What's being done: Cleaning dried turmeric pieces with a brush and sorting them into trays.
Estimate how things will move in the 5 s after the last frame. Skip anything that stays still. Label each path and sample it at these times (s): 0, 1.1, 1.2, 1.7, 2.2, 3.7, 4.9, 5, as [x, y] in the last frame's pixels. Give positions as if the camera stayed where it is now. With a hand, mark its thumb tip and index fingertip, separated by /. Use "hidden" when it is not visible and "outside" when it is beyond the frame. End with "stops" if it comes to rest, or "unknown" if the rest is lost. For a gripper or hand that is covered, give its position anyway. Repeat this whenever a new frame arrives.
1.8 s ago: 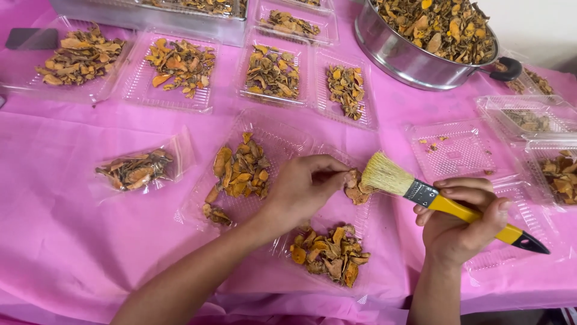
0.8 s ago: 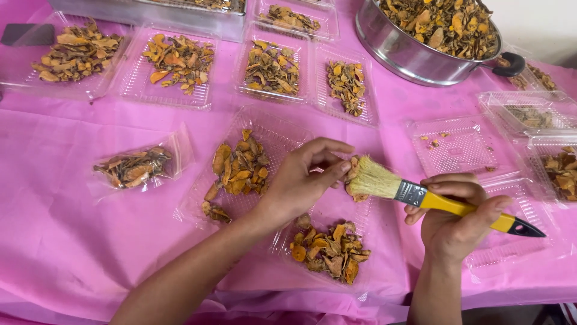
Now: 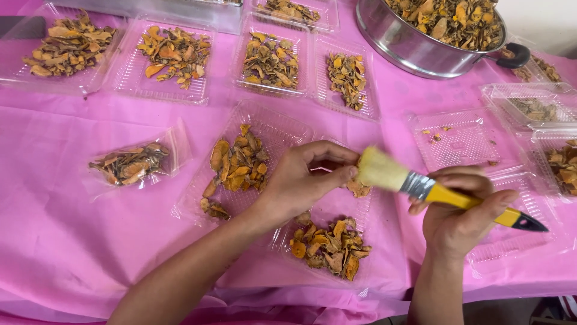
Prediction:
yellow-handled paintbrush: [447, 195] [459, 191] [456, 191] [411, 190] [429, 194] [454, 193] [450, 194] [449, 194]
left hand: [355, 176]/[358, 160] [335, 202]/[341, 195] [325, 224]/[328, 213] [311, 217]/[304, 209] [337, 174]/[337, 165] [331, 180]/[344, 175] [346, 181]/[358, 172] [345, 179]/[355, 167]
right hand: [507, 197]/[440, 189] [522, 186]/[453, 184] [519, 186]/[451, 185] [437, 171]/[395, 178] [471, 182]/[421, 185] [507, 178]/[451, 186] [498, 178]/[443, 187] [498, 181]/[444, 186]

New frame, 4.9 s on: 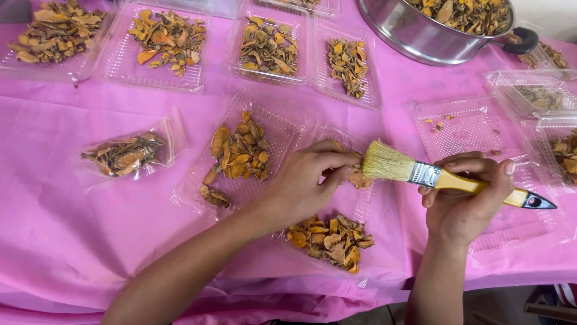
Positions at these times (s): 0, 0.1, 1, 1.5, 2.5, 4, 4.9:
yellow-handled paintbrush: [454, 181] [453, 182] [450, 182] [469, 185] [459, 187] [455, 189] [453, 184]
small dried turmeric slice: [358, 160] [357, 161] [355, 156] [338, 148] [327, 153] hidden hidden
left hand: [348, 169]/[361, 159] [347, 167]/[357, 155] [350, 162]/[355, 152] [329, 145]/[340, 137] [353, 212]/[341, 219] [341, 184]/[351, 185] [343, 169]/[349, 161]
right hand: [506, 165]/[448, 174] [505, 168]/[448, 174] [502, 178]/[445, 171] [532, 170]/[474, 181] [521, 173]/[459, 182] [510, 173]/[453, 181] [502, 174]/[449, 178]

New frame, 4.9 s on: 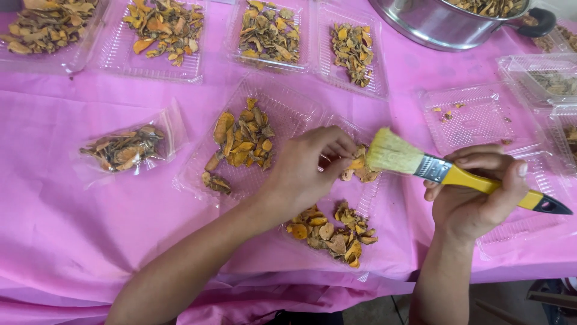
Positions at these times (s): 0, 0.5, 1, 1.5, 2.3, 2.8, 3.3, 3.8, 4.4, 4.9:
yellow-handled paintbrush: [463, 178] [450, 177] [444, 181] [448, 179] [479, 173] [470, 175] [466, 177] [466, 178] [466, 187] [459, 190]
small dried turmeric slice: [357, 162] [352, 151] [356, 147] [358, 144] [356, 152] [351, 155] [351, 155] [351, 155] hidden hidden
small dried turmeric slice: hidden hidden hidden hidden hidden hidden hidden [357, 226] [364, 172] [358, 166]
left hand: [348, 163]/[354, 154] [347, 157]/[351, 143] [347, 156]/[351, 144] [349, 153]/[355, 145] [353, 158]/[351, 146] [345, 224]/[351, 217] [368, 227]/[365, 226] [356, 225]/[355, 223] [357, 174]/[367, 164] [351, 166]/[358, 154]
right hand: [518, 167]/[459, 171] [493, 162]/[441, 165] [488, 162]/[429, 172] [496, 169]/[432, 168] [531, 156]/[476, 161] [520, 154]/[465, 166] [510, 153]/[458, 169] [508, 151]/[459, 169] [515, 162]/[454, 183] [503, 163]/[445, 183]

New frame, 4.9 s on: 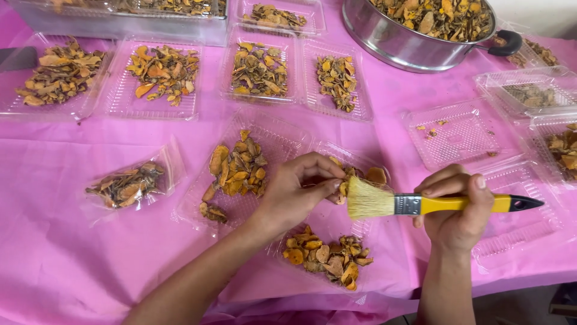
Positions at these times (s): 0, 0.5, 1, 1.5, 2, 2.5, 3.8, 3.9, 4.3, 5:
yellow-handled paintbrush: [440, 204] [438, 186] [453, 184] [449, 190] [451, 193] [441, 195] [448, 189] [449, 189] [447, 192] [449, 195]
small dried turmeric slice: [344, 187] [346, 175] [340, 180] hidden hidden hidden hidden hidden hidden hidden
small dried turmeric slice: hidden hidden hidden hidden [352, 199] [348, 179] [335, 173] hidden hidden hidden
left hand: [338, 187]/[344, 176] [346, 191]/[347, 177] [340, 185]/[346, 179] [343, 260]/[346, 248] [350, 204]/[350, 208] [347, 187]/[349, 173] [330, 170]/[336, 166] [334, 180]/[346, 172] [356, 269]/[358, 236] [352, 249]/[352, 247]
right hand: [476, 177]/[426, 199] [477, 176]/[429, 178] [501, 178]/[451, 174] [494, 178]/[443, 179] [494, 179]/[442, 184] [485, 183]/[429, 187] [495, 177]/[438, 180] [500, 178]/[439, 179] [500, 183]/[437, 183] [505, 186]/[440, 184]

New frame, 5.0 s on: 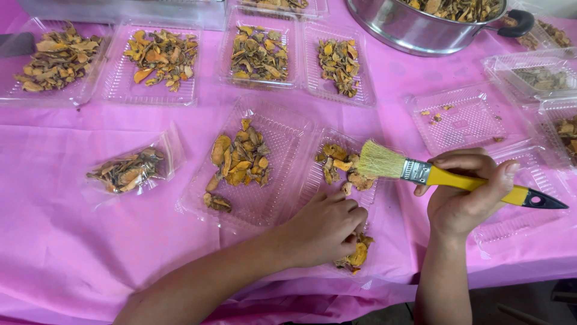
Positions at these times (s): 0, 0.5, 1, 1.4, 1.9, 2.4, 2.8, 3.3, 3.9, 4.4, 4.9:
yellow-handled paintbrush: [453, 180] [456, 180] [456, 191] [446, 196] [442, 195] [446, 194] [463, 193] [449, 187] [455, 187] [432, 194] [432, 197]
large orange turmeric slice: [358, 255] [359, 255] [351, 185] [345, 174] [342, 175] [343, 176] [350, 176] [344, 176] [353, 161] [348, 150] [349, 156]
left hand: [352, 236]/[352, 233] [355, 263]/[354, 243] [345, 184]/[346, 178] [346, 176]/[348, 177] [343, 172]/[344, 174] [343, 174]/[350, 173] [347, 169]/[354, 169] [346, 167]/[347, 166] [346, 172]/[355, 162] [334, 158]/[345, 151] [335, 159]/[347, 157]
right hand: [512, 170]/[444, 169] [516, 171]/[444, 168] [515, 172]/[444, 187] [506, 198]/[434, 191] [489, 196]/[429, 188] [501, 194]/[434, 187] [526, 187]/[456, 184] [511, 180]/[439, 180] [519, 184]/[448, 182] [473, 200]/[430, 190] [483, 194]/[419, 186]

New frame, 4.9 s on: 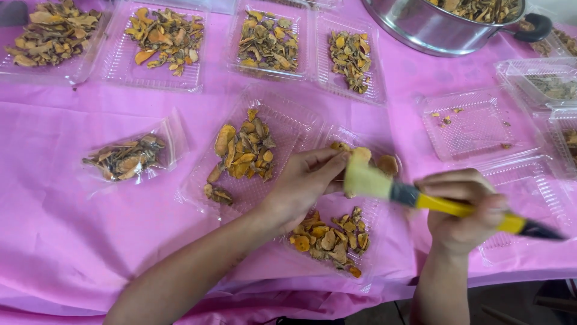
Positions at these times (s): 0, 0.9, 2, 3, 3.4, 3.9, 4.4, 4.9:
yellow-handled paintbrush: [445, 206] [475, 188] [474, 191] [446, 202] [463, 202] [458, 189] [460, 194] [474, 181]
large orange turmeric slice: [360, 157] [357, 164] [343, 165] hidden hidden hidden hidden hidden
left hand: [347, 160]/[358, 158] [352, 161]/[357, 153] [356, 242]/[356, 233] [345, 188]/[357, 178] [352, 185]/[358, 173] [353, 189]/[366, 167] [351, 172]/[357, 161] [351, 200]/[360, 197]
right hand: [501, 207]/[431, 193] [544, 187]/[474, 180] [544, 190]/[470, 182] [457, 169]/[427, 202] [503, 173]/[453, 198] [496, 161]/[443, 185] [519, 184]/[455, 189] [537, 171]/[474, 175]

